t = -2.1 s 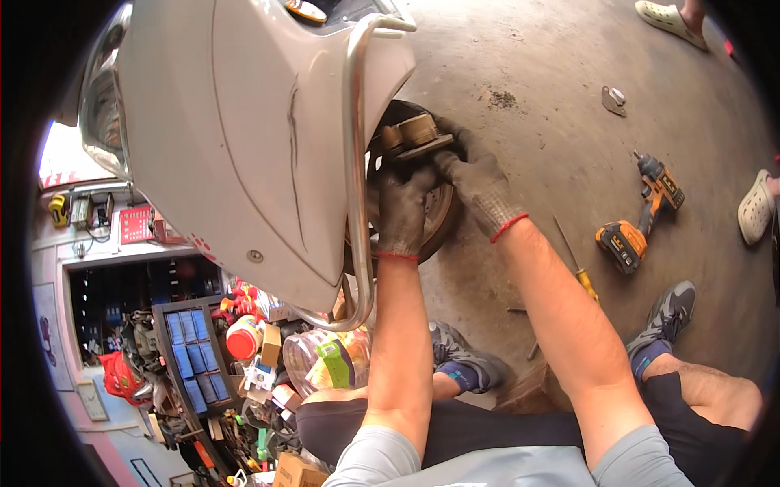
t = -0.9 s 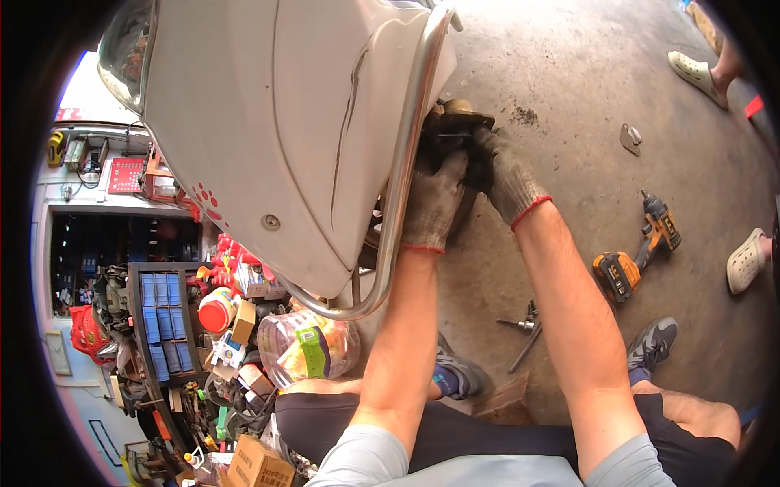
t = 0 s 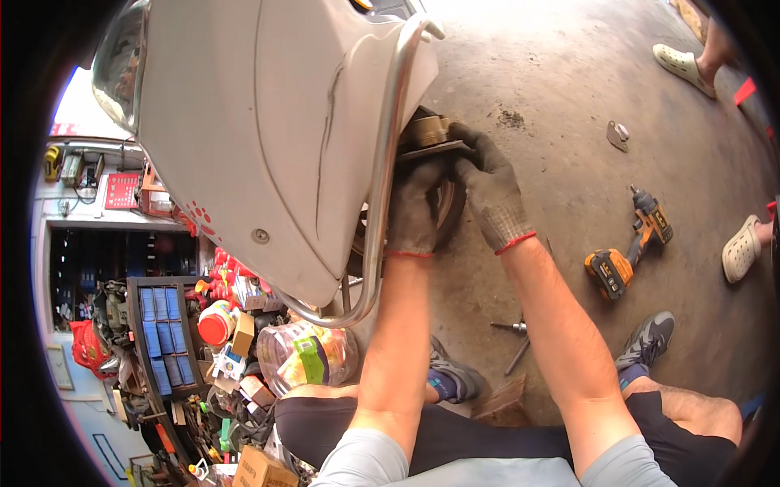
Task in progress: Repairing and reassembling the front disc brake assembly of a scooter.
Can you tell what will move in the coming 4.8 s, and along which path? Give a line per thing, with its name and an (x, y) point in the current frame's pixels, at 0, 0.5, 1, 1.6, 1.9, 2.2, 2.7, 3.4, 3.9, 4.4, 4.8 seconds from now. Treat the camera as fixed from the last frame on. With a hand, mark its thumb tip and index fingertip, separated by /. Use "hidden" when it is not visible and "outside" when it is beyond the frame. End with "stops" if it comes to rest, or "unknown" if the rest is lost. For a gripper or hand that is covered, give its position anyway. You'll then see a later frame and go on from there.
brass-colored brake caliper: (427, 140) (423, 134) (418, 133) (419, 140) (420, 142) (420, 142) (417, 139) (419, 142) (420, 139) (429, 132) (441, 132)
yellow-handled screwdriver: hidden hidden (564, 268) (516, 199) (500, 192) (592, 280) (583, 268) (582, 279) (569, 251) (569, 269) (441, 191)
left hand: (440, 163)/(436, 137) (417, 154)/(418, 118) (401, 148)/(412, 115) (421, 162)/(421, 128) (414, 165)/(414, 128) (418, 164)/(411, 131) (415, 162)/(420, 134) (419, 163)/(414, 128) (432, 167)/(434, 146) (448, 154)/(443, 130) (453, 149)/(453, 133)
right hand: (456, 159)/(455, 133) (551, 232)/(559, 229) (563, 274)/(565, 267) (471, 188)/(462, 170) (465, 187)/(453, 169) (461, 187)/(453, 172) (461, 185)/(455, 187) (459, 192)/(458, 177) (471, 184)/(466, 165) (487, 172)/(473, 150) (483, 169)/(474, 151)

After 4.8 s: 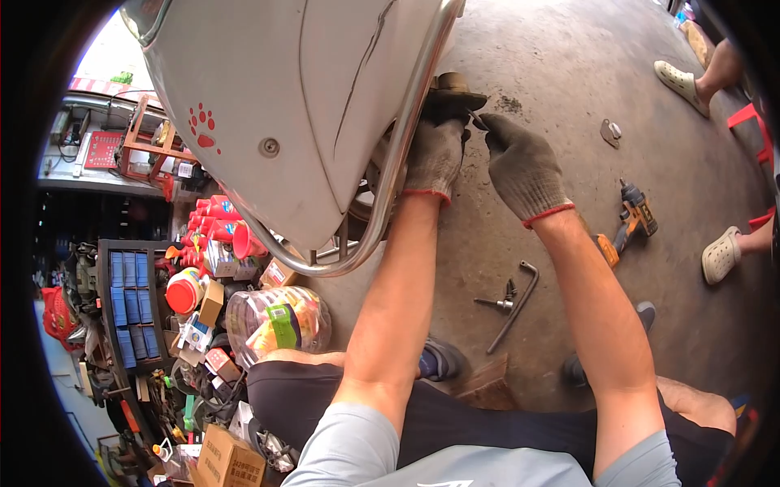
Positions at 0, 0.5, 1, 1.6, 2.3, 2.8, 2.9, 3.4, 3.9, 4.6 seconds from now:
brass-colored brake caliper: (453, 96) (457, 95) (458, 100) (463, 103) (464, 103) (462, 108) (449, 113) (450, 110) (458, 107) (451, 112)
yellow-handled screwdriver: (479, 121) (484, 114) (474, 114) (473, 115) (472, 115) (469, 117) (469, 118) (466, 120) (490, 129) (504, 117)
left hand: (463, 114)/(464, 100) (462, 113)/(461, 100) (462, 94)/(451, 98) (474, 106)/(460, 101) (479, 109)/(455, 98) (481, 109)/(457, 92) (470, 113)/(446, 95) (469, 115)/(450, 98) (467, 117)/(446, 94) (463, 122)/(444, 100)
right hand: (492, 134)/(484, 117) (504, 129)/(488, 116) (497, 126)/(494, 125) (484, 124)/(492, 125) (483, 129)/(487, 130) (477, 126)/(483, 126) (466, 129)/(472, 129) (478, 135)/(481, 137) (509, 140)/(499, 140) (503, 126)/(498, 128)

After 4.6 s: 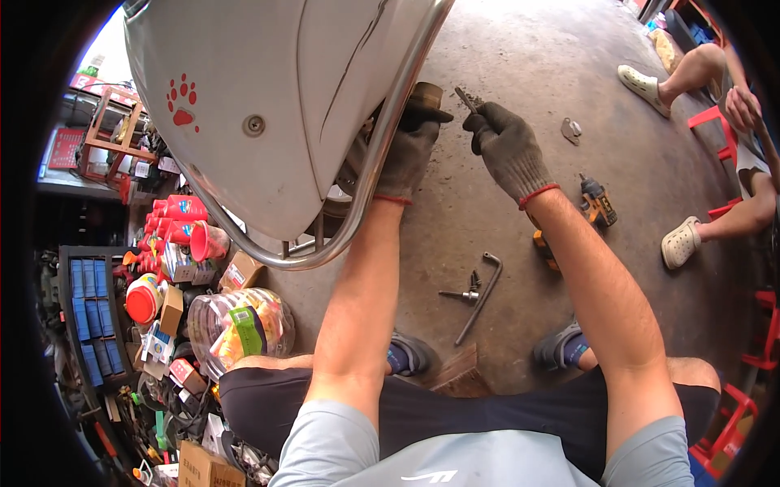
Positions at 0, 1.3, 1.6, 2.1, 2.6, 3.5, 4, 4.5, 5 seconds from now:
brass-colored brake caliper: (424, 106) hidden (405, 113) (416, 108) (419, 102) (399, 97) (397, 91) stops
yellow-handled screwdriver: (477, 112) (494, 122) (424, 91) (459, 86) (492, 145) hidden hidden hidden (515, 242)
left hand: (435, 115)/(418, 94) (425, 127)/(408, 102) (422, 128)/(411, 102) (429, 120)/(415, 100) (426, 120)/(419, 101) (378, 112)/(404, 98) (380, 112)/(400, 100) (386, 108)/(410, 95) (380, 106)/(395, 92)
right hand: (475, 121)/(469, 123) (398, 115)/(395, 89) (393, 120)/(401, 103) (441, 108)/(436, 101) (460, 111)/(450, 113) (505, 190)/(508, 184) (431, 103)/(428, 89) (414, 111)/(419, 94) (414, 115)/(421, 96)

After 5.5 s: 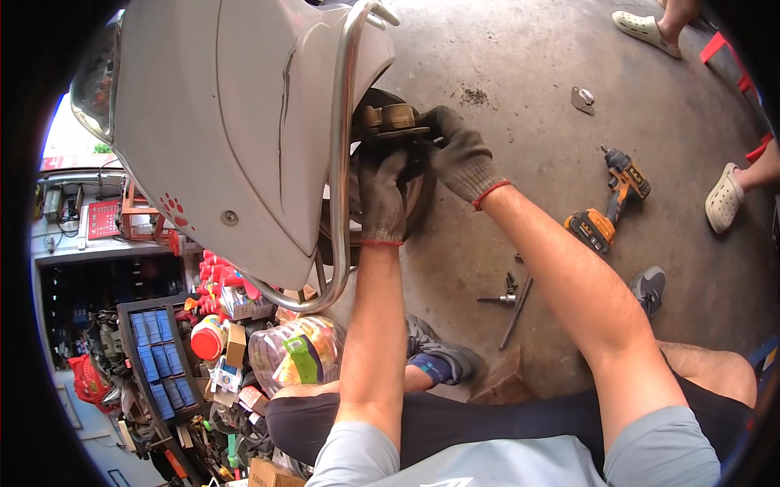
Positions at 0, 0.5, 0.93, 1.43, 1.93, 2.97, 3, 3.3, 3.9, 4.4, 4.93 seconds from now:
brass-colored brake caliper: (392, 125) (401, 123) (399, 123) (391, 122) (378, 115) (402, 118) (404, 117) (400, 110) (406, 114) stops
yellow-handled screwdriver: (540, 239) (540, 239) (540, 239) (540, 239) (540, 239) (540, 239) (540, 239) (539, 229) (480, 207) (437, 204) (424, 204)
left hand: (396, 146)/(384, 119) (371, 143)/(385, 129) (356, 132)/(377, 109) (359, 129)/(376, 109) (362, 128)/(376, 105) (362, 121)/(378, 99) (357, 125)/(370, 102) (358, 116)/(377, 99) (376, 101)/(384, 100) (391, 101)/(386, 98) (386, 102)/(385, 101)
right hand: (425, 136)/(421, 122) (431, 137)/(428, 119) (425, 145)/(428, 126) (410, 136)/(412, 109) (385, 135)/(388, 125) (494, 164)/(500, 154) (505, 176)/(510, 172) (546, 244)/(548, 238) (520, 215)/(502, 177) (489, 192)/(476, 167) (476, 189)/(465, 167)

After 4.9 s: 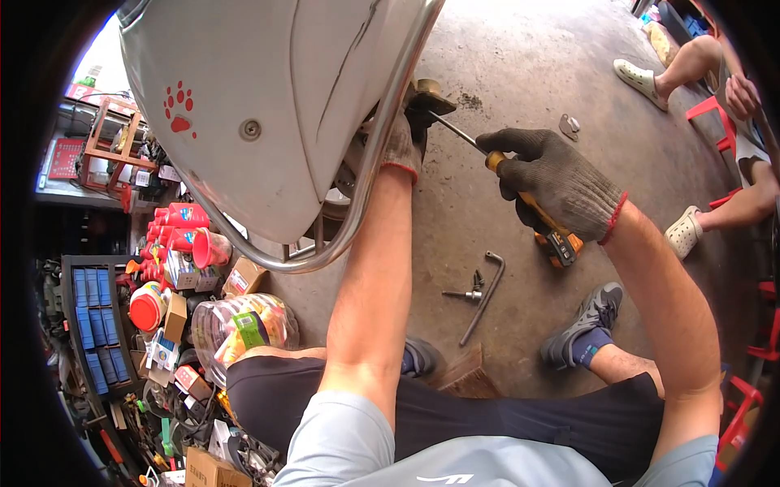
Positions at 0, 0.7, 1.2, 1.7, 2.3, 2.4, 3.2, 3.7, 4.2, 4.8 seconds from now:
brass-colored brake caliper: (427, 100) (431, 97) (424, 99) (418, 111) (413, 113) (421, 111) (438, 106) (412, 115) (423, 91) (424, 103)
yellow-handled screwdriver: (494, 158) (501, 166) (521, 187) (533, 73) (512, 12) (471, 51) (552, 23) (535, 43) (537, 122) (491, 186)
left hand: (410, 78)/(406, 78) (406, 72)/(409, 68) (404, 83)/(405, 78) (397, 95)/(393, 87) (393, 102)/(397, 95) (410, 96)/(413, 87) (415, 93)/(418, 87) (387, 106)/(392, 99) (380, 82)/(411, 69) (400, 80)/(403, 86)
right hand: (502, 169)/(484, 152) (509, 182)/(491, 157) (509, 199)/(509, 186) (537, 59)/(524, 61) outside (496, 40)/(498, 30) (506, 42)/(493, 43) (538, 33)/(522, 33) (515, 128)/(511, 122) (472, 187)/(459, 173)

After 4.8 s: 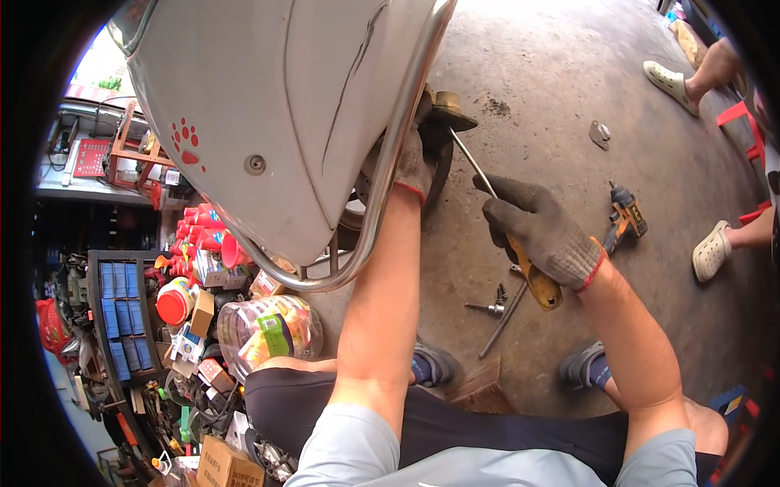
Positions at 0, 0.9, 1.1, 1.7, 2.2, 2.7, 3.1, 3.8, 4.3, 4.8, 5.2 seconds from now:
brass-colored brake caliper: (445, 114) (446, 114) (444, 111) (442, 112) (431, 121) (413, 134) (416, 135) (404, 149) (422, 121) (419, 100) (417, 104)
yellow-handled screwdriver: (503, 217) (499, 198) (494, 201) (516, 212) (573, 167) (551, 29) (540, 14) (472, 95) (557, 105) (522, 207) (516, 205)
left hand: (419, 91)/(423, 96) (425, 105)/(423, 102) (422, 101)/(423, 100) (420, 91)/(430, 95) (396, 109)/(420, 102) (370, 128)/(402, 108) (373, 125)/(402, 108) (363, 133)/(391, 117) (383, 112)/(405, 100) (355, 102)/(392, 75) (366, 95)/(398, 74)
right hand: (489, 209)/(480, 191) (474, 185)/(470, 190) (472, 192)/(464, 190) (495, 207)/(482, 200) (561, 148)/(547, 149) (548, 14)/(547, 7) (501, 46)/(492, 42) (474, 88)/(469, 83) (544, 96)/(541, 98) (518, 210)/(505, 205) (507, 215)/(503, 209)

